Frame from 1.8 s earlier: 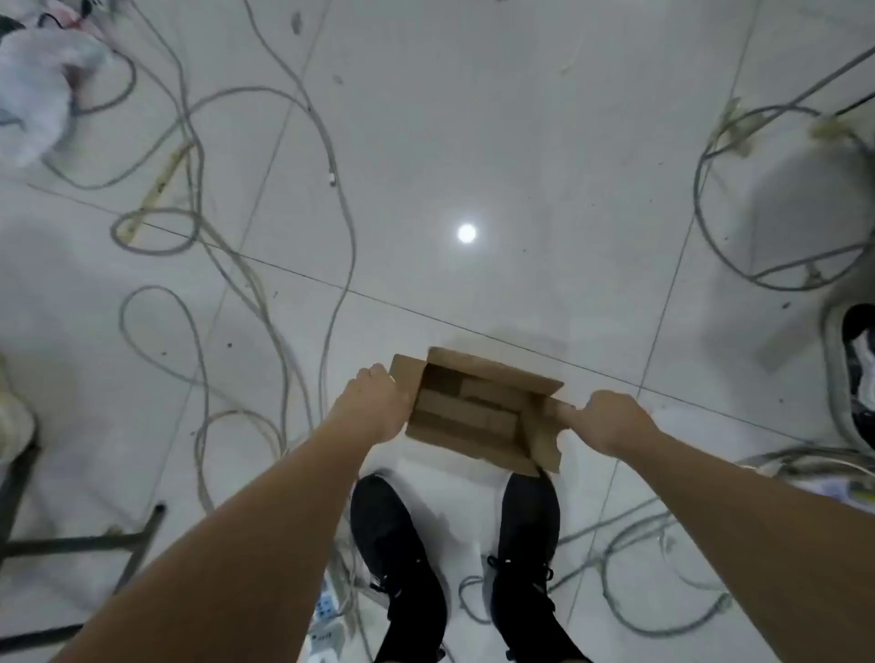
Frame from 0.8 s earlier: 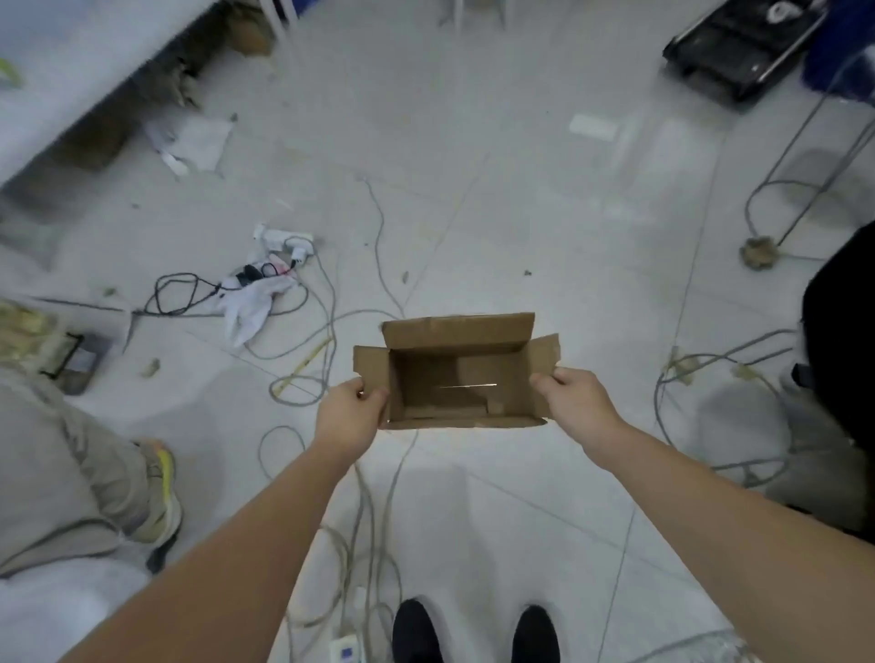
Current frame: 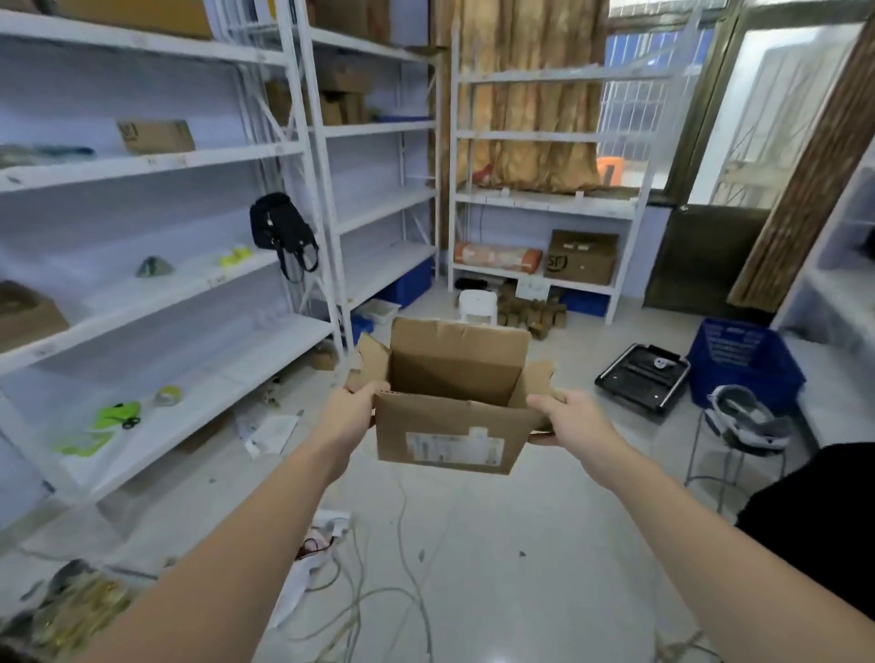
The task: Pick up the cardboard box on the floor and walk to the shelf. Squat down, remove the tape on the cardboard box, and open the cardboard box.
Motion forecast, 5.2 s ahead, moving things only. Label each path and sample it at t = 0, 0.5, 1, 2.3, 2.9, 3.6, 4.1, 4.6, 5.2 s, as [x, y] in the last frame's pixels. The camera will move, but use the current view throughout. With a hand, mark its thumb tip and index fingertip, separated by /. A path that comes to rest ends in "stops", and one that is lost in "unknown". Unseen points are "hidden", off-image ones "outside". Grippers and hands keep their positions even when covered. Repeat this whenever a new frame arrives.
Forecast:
small brown cardboard box with shipping label: [454, 401] [532, 328] [530, 292] [478, 214] [451, 212] [440, 196] [455, 189] [476, 183] [496, 188]
left hand: [383, 385]/[390, 397] [468, 318]/[478, 322] [485, 283]/[496, 290] [468, 214]/[462, 208] [440, 201]/[441, 204] [431, 184]/[433, 190] [449, 178]/[450, 184] [470, 170]/[471, 179] [492, 180]/[493, 185]
right hand: [531, 400]/[523, 412] [596, 308]/[589, 311] [574, 285]/[565, 290] [488, 200]/[489, 209] [462, 201]/[461, 211] [449, 186]/[449, 196] [465, 182]/[465, 193] [485, 177]/[485, 183] [504, 182]/[505, 189]

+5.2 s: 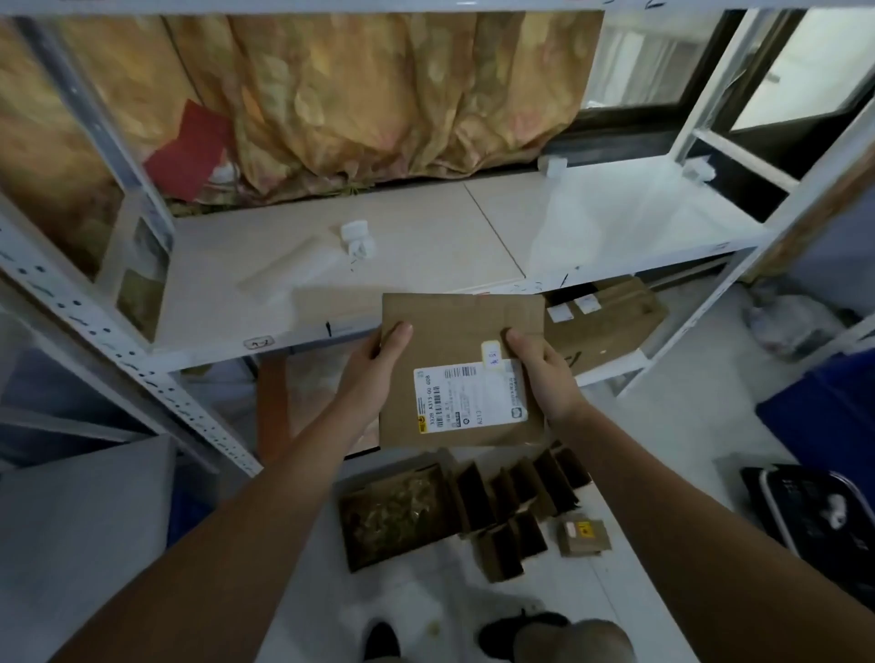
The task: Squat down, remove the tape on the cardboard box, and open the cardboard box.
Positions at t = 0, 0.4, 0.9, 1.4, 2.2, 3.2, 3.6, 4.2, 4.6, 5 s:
small brown cardboard box with shipping label: [461, 370] [500, 373] [503, 448] [492, 532] [490, 556] [502, 539] [507, 535] [489, 538] [513, 544] [510, 543]
left hand: [408, 325]/[417, 339] [451, 347]/[450, 347] [465, 435]/[460, 432] [455, 526]/[455, 522] [466, 574]/[442, 551] [500, 596]/[466, 563] [490, 591]/[468, 567] [449, 591]/[451, 574] [487, 590]/[491, 582] [516, 595]/[513, 591]
right hand: [506, 332]/[497, 349] [527, 337]/[519, 352] [524, 421]/[512, 421] [512, 497]/[504, 496] [526, 540]/[512, 528] [530, 533]/[515, 522] [536, 537]/[528, 510] [532, 551]/[526, 512] [553, 526]/[530, 519] [554, 525]/[528, 515]

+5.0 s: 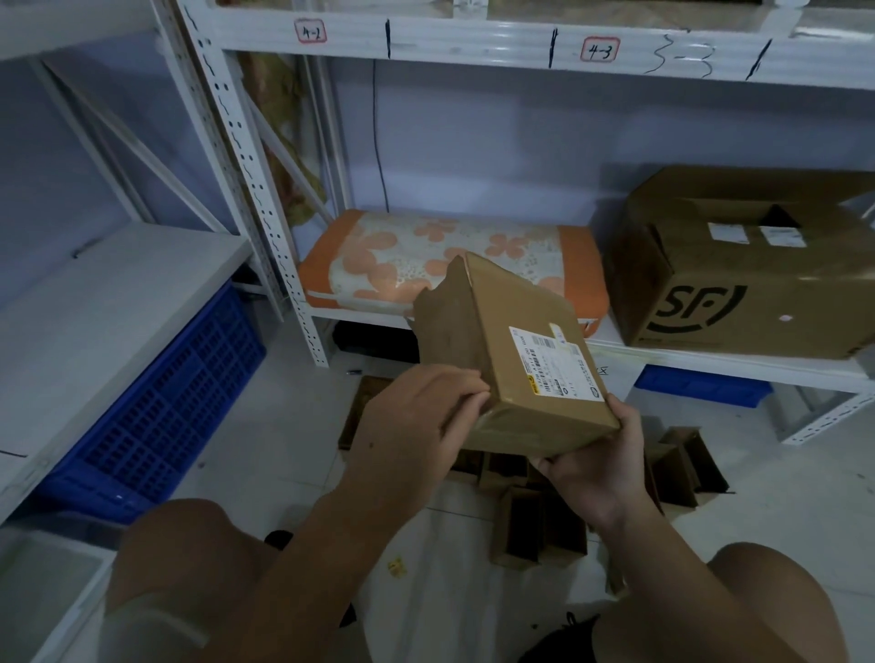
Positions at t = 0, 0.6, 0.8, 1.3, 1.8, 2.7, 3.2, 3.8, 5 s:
small brown cardboard box with shipping label: [509, 358] [506, 361] [512, 359] [520, 365] [502, 367] [489, 402] [442, 438] [441, 420] [416, 388]
left hand: [474, 391]/[474, 388] [469, 396]/[469, 389] [472, 396]/[468, 386] [473, 407]/[477, 413] [478, 414]/[480, 419] [484, 511]/[495, 358] [467, 496]/[468, 388] [488, 475]/[450, 387] [455, 443]/[433, 350]
right hand: [600, 394]/[562, 377] [602, 392]/[566, 375] [608, 390]/[572, 376] [615, 394]/[583, 380] [599, 395]/[563, 380] [569, 403]/[529, 412] [584, 372]/[581, 379] [509, 396]/[510, 386] [509, 406]/[505, 403]

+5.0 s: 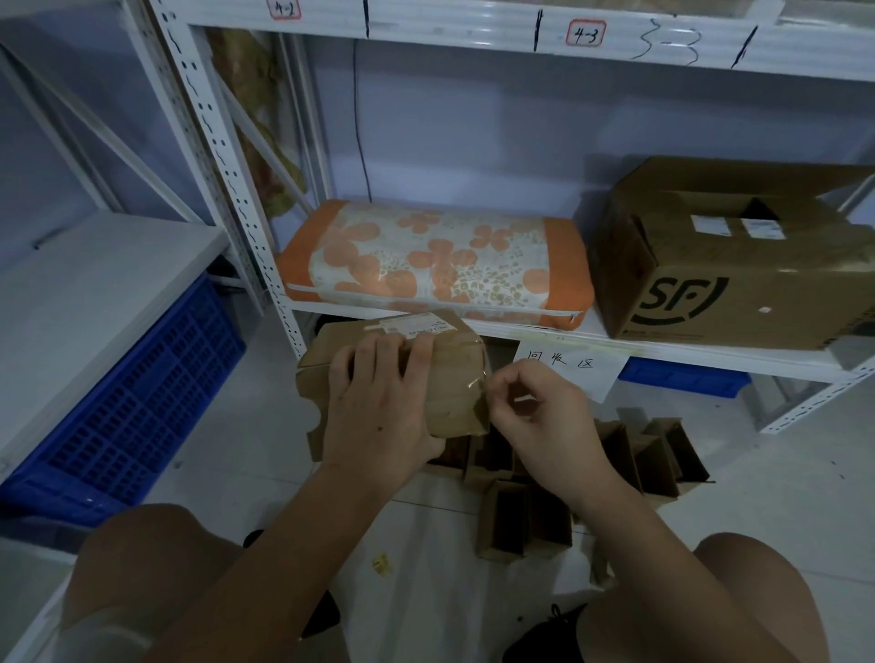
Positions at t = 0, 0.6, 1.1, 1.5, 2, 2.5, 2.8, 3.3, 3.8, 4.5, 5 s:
small brown cardboard box with shipping label: [396, 383] [417, 413] [417, 420] [420, 437] [430, 443] [398, 414] [393, 410] [434, 421] [410, 421] [425, 434] [408, 439]
left hand: [438, 439]/[415, 344] [463, 465]/[435, 359] [462, 470]/[438, 362] [468, 454]/[424, 347] [468, 461]/[435, 358] [458, 434]/[397, 348] [452, 440]/[390, 353] [451, 463]/[394, 367] [432, 464]/[398, 358] [461, 487]/[424, 382] [448, 475]/[413, 387]
right hand: [493, 401]/[489, 398] [507, 422]/[506, 420] [495, 421]/[474, 374] [500, 393]/[487, 397] [515, 397]/[505, 399] [459, 427]/[471, 400] [478, 409]/[474, 409] [449, 421]/[443, 436] [456, 426]/[430, 401] [495, 391]/[488, 399] [448, 441]/[451, 401]

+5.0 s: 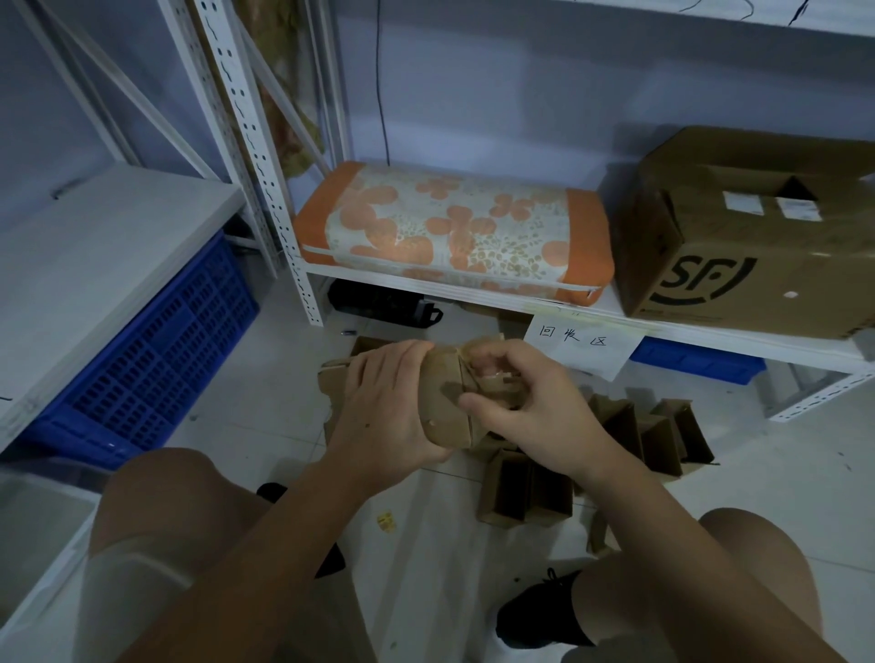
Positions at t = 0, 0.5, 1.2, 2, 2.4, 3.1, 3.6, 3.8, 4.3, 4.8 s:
small brown cardboard box with shipping label: [424, 396] [431, 402] [423, 418] [408, 388] [417, 402] [419, 385] [434, 380] [431, 383] [462, 420] [460, 402]
left hand: [461, 434]/[430, 348] [459, 453]/[446, 357] [447, 462]/[438, 370] [449, 430]/[430, 354] [437, 434]/[437, 378] [447, 431]/[406, 344] [456, 431]/[404, 346] [459, 439]/[403, 347] [462, 454]/[415, 336] [462, 449]/[433, 360]
right hand: [464, 399]/[468, 361] [486, 376]/[484, 379] [469, 385]/[460, 372] [480, 354]/[463, 360] [458, 382]/[465, 389] [486, 325]/[473, 338] [426, 409]/[420, 355] [440, 388]/[433, 379] [484, 343]/[471, 343] [445, 401]/[455, 350]

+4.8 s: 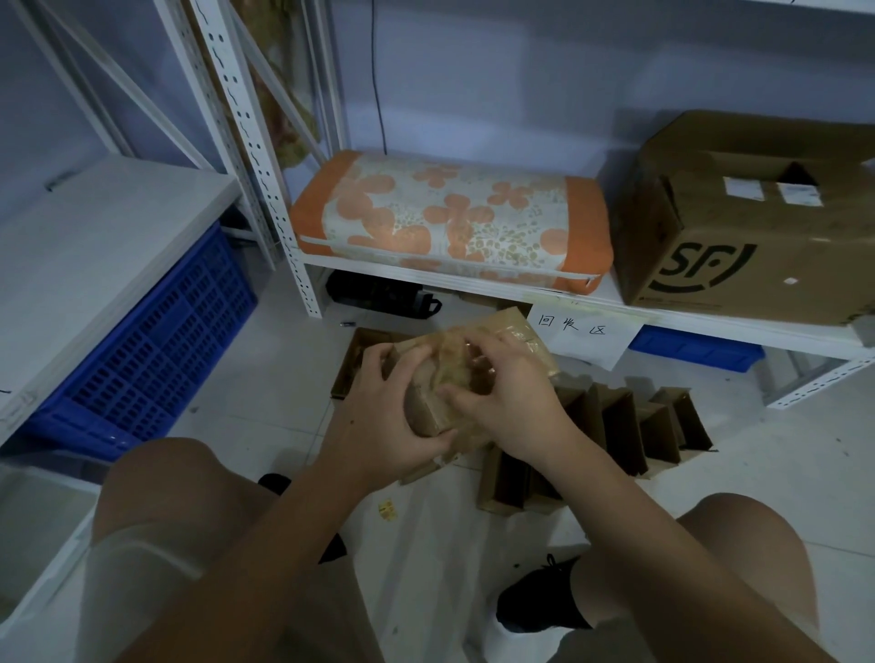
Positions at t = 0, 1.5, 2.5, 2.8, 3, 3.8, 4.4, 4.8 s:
small brown cardboard box with shipping label: [458, 390] [472, 422] [453, 397] [450, 399] [452, 396] [456, 411] [437, 397] [443, 406]
left hand: [460, 436]/[431, 348] [470, 451]/[435, 349] [464, 450]/[440, 344] [462, 454]/[439, 344] [463, 450]/[440, 342] [441, 458]/[431, 348] [430, 453]/[417, 346] [430, 453]/[410, 349]
right hand: [442, 388]/[453, 338] [488, 374]/[489, 374] [486, 391]/[506, 378] [486, 392]/[501, 381] [488, 387]/[502, 382] [540, 367]/[537, 359] [495, 376]/[500, 349] [529, 350]/[527, 347]

